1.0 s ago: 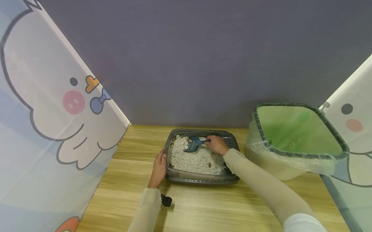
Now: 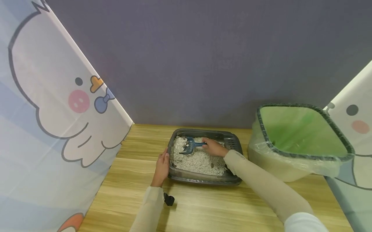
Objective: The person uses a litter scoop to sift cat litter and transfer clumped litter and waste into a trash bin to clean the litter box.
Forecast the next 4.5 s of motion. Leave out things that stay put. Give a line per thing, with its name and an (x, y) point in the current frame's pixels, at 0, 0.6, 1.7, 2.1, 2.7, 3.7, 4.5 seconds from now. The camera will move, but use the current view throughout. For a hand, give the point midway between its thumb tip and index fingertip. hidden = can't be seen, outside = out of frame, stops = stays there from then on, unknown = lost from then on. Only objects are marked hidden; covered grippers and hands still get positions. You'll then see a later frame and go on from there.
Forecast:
blue slotted litter scoop: (192, 145) (199, 138) (206, 136) (206, 138) (209, 138) (209, 137) (304, 115)
bunch of litter clumps and waste: hidden (188, 135) (201, 135) (201, 137) (208, 134) (207, 137) (299, 113)
right hand: (202, 147) (213, 145) (224, 147) (225, 148) (227, 149) (228, 148) (337, 132)

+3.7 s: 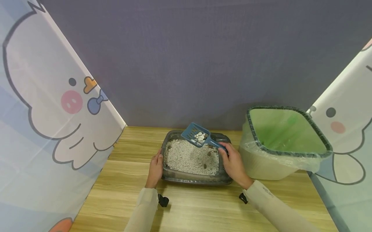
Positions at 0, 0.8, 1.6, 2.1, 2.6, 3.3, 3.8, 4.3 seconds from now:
blue slotted litter scoop: (202, 137) (288, 115) (307, 121) (249, 137) (214, 164) (210, 164) (198, 163) (196, 165)
bunch of litter clumps and waste: (200, 137) (284, 113) (282, 129) hidden hidden hidden hidden hidden
right hand: (220, 148) (317, 131) (343, 137) (276, 154) (220, 163) (220, 165) (207, 166) (204, 166)

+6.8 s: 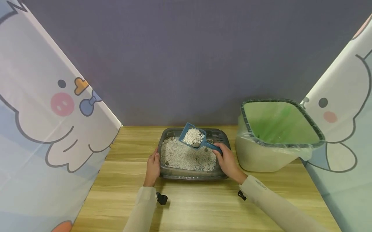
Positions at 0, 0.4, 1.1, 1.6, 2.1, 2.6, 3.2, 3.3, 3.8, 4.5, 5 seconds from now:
blue slotted litter scoop: (199, 139) (199, 138) (196, 142) (197, 140) (198, 135) (252, 110) (293, 115) (295, 116) (290, 109) (210, 152) (189, 160)
bunch of litter clumps and waste: (194, 136) (192, 137) (192, 140) (192, 139) (192, 134) (244, 108) (274, 123) hidden hidden hidden hidden
right hand: (213, 151) (213, 148) (213, 148) (213, 149) (218, 144) (275, 122) (320, 126) (325, 127) (315, 124) (218, 153) (197, 161)

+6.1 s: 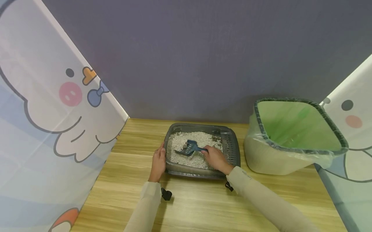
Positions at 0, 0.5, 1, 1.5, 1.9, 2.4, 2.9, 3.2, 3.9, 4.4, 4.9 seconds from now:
blue slotted litter scoop: (192, 148) (193, 139) (187, 137) (188, 139) (185, 141) (192, 137) (200, 133) (203, 131) (202, 133) stops
bunch of litter clumps and waste: hidden hidden hidden hidden hidden (182, 134) (194, 131) (199, 129) (199, 132) stops
right hand: (201, 155) (202, 141) (196, 136) (198, 140) (194, 145) (205, 146) (214, 146) (217, 144) (217, 148) (219, 147) (220, 145)

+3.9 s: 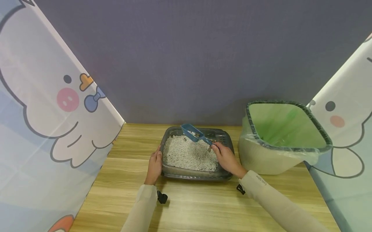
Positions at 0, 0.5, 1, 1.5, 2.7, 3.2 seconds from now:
blue slotted litter scoop: (197, 135) (199, 137) (199, 135) (214, 119) (303, 117) (283, 109)
bunch of litter clumps and waste: (195, 134) (197, 135) (197, 135) (212, 118) (283, 124) hidden
right hand: (212, 148) (213, 148) (215, 146) (236, 131) (331, 127) (303, 129)

